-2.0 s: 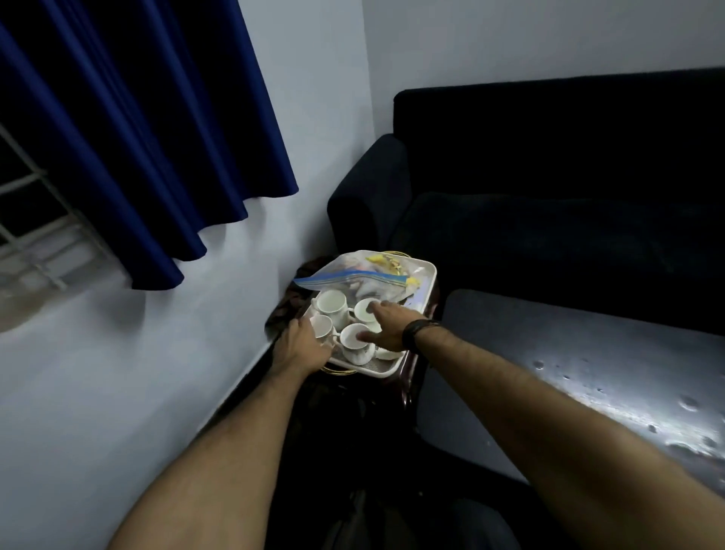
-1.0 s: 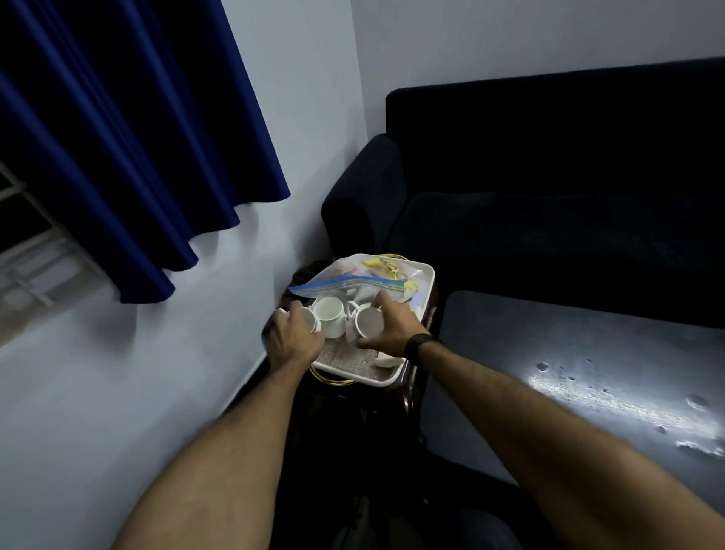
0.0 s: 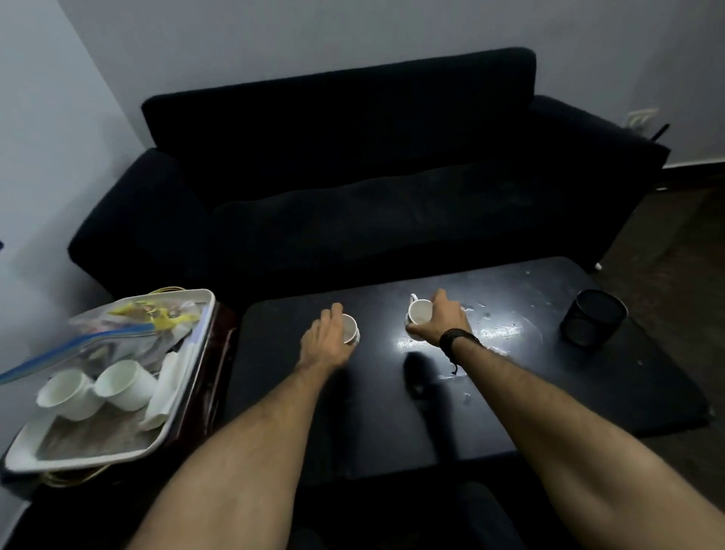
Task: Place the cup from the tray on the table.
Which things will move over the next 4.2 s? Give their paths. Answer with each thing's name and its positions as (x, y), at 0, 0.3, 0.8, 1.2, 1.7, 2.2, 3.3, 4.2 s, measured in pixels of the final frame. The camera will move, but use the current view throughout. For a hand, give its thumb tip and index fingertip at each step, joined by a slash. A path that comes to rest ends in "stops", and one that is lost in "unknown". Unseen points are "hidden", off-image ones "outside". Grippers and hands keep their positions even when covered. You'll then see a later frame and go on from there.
small white patterned teacup: (349, 330) (360, 334) (362, 316) (361, 316) (355, 320) stops
small white patterned teacup: (420, 314) (409, 320) (406, 305) (408, 306) (412, 311) stops
plain white mug: (68, 395) (68, 395) (68, 395) (68, 395) (68, 395) (68, 395) (72, 387) (79, 360)
plain white mug: (125, 386) (125, 386) (125, 386) (125, 386) (125, 386) hidden (113, 389) (140, 352)
left hand: (360, 336)/(340, 313) (370, 339)/(351, 320) (367, 323)/(354, 303) (372, 327)/(352, 303) (307, 338)/(281, 309) (110, 375)/(82, 356) (96, 394)/(48, 382) (94, 376)/(70, 339)
right hand: (407, 321)/(433, 307) (398, 327)/(420, 314) (396, 316)/(419, 299) (391, 317)/(421, 300) (343, 293)/(368, 279) (140, 358)/(160, 339) (108, 412)/(113, 367) (119, 381)/(155, 334)

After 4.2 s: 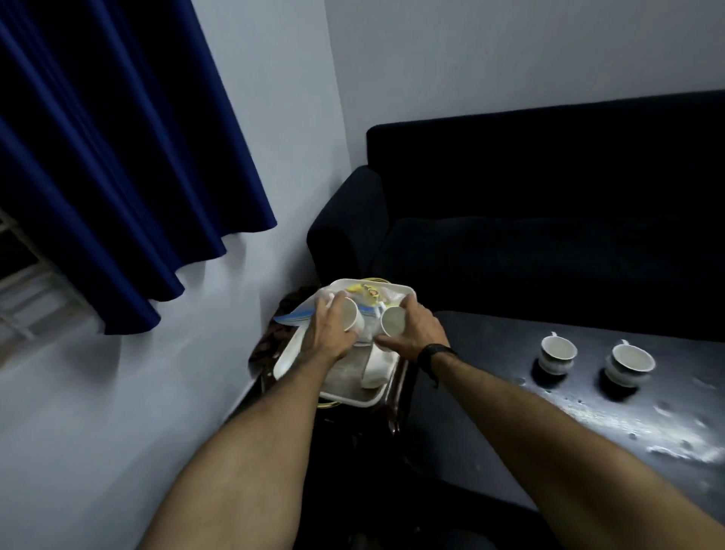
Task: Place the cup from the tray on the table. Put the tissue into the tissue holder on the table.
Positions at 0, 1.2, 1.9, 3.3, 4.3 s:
plain white mug: (349, 315) (576, 401) (575, 400) (568, 400) (568, 400)
plain white mug: (393, 322) (649, 410) (646, 406) (654, 414) (654, 414)
folded white tissue: (378, 365) (378, 365) (378, 365) (380, 359) (536, 359)
left hand: (359, 330)/(348, 298) (576, 413)/(587, 381) (577, 410)/(586, 380) (432, 426)/(415, 396) (509, 336)/(508, 353)
right hand: (376, 340)/(401, 311) (627, 418)/(667, 407) (621, 413)/(665, 402) (379, 368)/(403, 356) (553, 365)/(537, 349)

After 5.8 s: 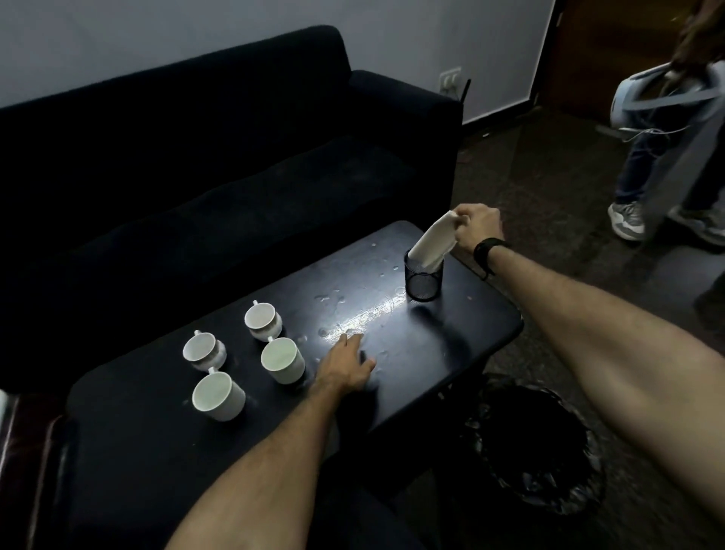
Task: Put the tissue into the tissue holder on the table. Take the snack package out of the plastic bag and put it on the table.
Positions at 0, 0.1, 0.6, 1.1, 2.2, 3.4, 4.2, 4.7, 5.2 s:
folded white tissue: (433, 242) (432, 239) (423, 256) (434, 249) stops
clear plastic bag with blue zip: outside outside outside outside outside outside (126, 410) (76, 438) (104, 433)
left hand: (373, 358)/(361, 333) (373, 359)/(361, 333) (371, 350)/(357, 327) (363, 339)/(348, 313) outside outside (31, 457)/(32, 456) outside (53, 452)/(32, 433)
right hand: (466, 226)/(452, 223) (463, 224)/(448, 220) (439, 243)/(430, 230) (396, 251)/(388, 220) outside outside (32, 416)/(136, 344) outside (39, 437)/(43, 447)

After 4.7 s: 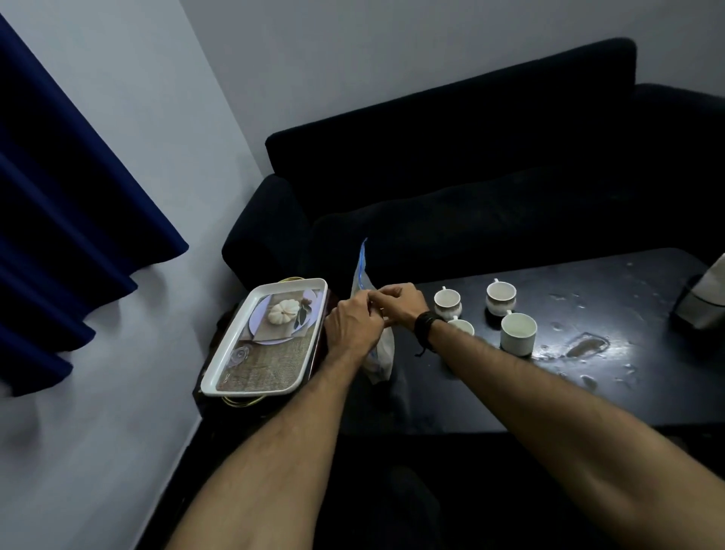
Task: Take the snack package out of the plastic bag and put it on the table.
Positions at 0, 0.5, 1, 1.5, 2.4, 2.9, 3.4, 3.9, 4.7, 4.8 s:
clear plastic bag with blue zip: (373, 323) (385, 330) (389, 331) (379, 333) (383, 343) (386, 346) (379, 346) (387, 342) (396, 342) (397, 343)
left hand: (373, 303)/(372, 297) (396, 315)/(382, 302) (390, 316)/(387, 336) (370, 310)/(373, 323) (367, 322)/(367, 337) (372, 324)/(370, 341) (337, 318)/(337, 329) (353, 318)/(348, 327) (356, 307)/(348, 320) (351, 308)/(345, 321)
right hand: (367, 293)/(369, 304) (388, 305)/(385, 313) (395, 318)/(392, 319) (382, 305)/(379, 316) (378, 319)/(388, 329) (384, 321)/(394, 331) (400, 322)/(411, 332) (423, 314)/(427, 313) (433, 294)/(445, 300) (444, 295)/(455, 299)

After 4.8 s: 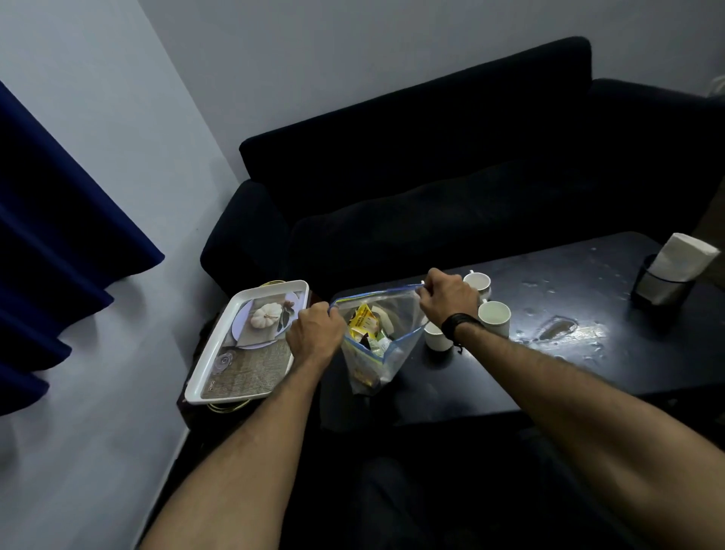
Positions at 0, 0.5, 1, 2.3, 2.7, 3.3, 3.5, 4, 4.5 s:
clear plastic bag with blue zip: (377, 336) (381, 341) (393, 348) (351, 337) (342, 337) (337, 350) (338, 346) (339, 344) (343, 350)
brown snack packet with a white packet: hidden hidden hidden (352, 320) (387, 259) (382, 316) (382, 317) (370, 311) (370, 311)
yellow snack packet: (365, 322) (365, 322) (365, 322) (365, 322) (365, 322) (365, 322) (365, 322) (365, 322) (327, 349)
left hand: (331, 305)/(326, 318) (350, 299)/(342, 323) (363, 301)/(354, 326) (310, 303)/(311, 318) (292, 309)/(292, 316) (314, 303)/(309, 314) (312, 300)/(307, 312) (312, 300)/(312, 313) (320, 311)/(316, 319)
right hand: (420, 287)/(430, 291) (374, 344)/(380, 331) (370, 361)/(379, 329) (360, 319)/(351, 301) (393, 274)/(394, 260) (378, 326)/(398, 316) (371, 336)/(419, 317) (326, 337)/(334, 344) (329, 350)/(329, 343)

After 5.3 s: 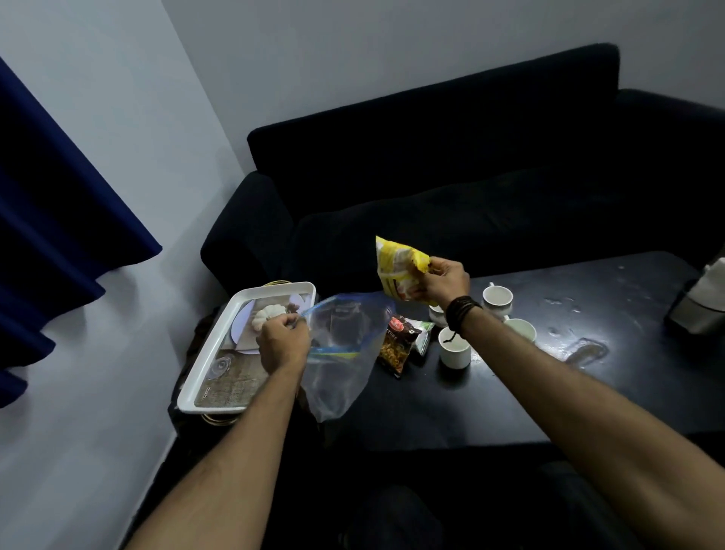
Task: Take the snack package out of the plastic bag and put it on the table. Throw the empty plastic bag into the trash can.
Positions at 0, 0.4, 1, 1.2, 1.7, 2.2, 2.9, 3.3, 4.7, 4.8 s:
clear plastic bag with blue zip: (342, 353) (348, 350) (353, 352) (355, 347) (347, 322) (417, 309) (714, 321) outside outside outside
yellow snack packet: (401, 270) (388, 284) (397, 304) (407, 306) stops
left hand: (300, 317)/(299, 316) (306, 310)/(304, 305) (317, 312)/(314, 306) (315, 308)/(315, 303) (398, 337)/(404, 334) (397, 279)/(380, 277) (702, 373)/(716, 362) outside outside (706, 419)/(684, 369)
right hand: (412, 271)/(410, 269) (406, 288)/(399, 284) (407, 316)/(406, 299) (401, 291)/(401, 290) (364, 292)/(370, 287) (430, 298)/(418, 281) (691, 348)/outside outside outside outside

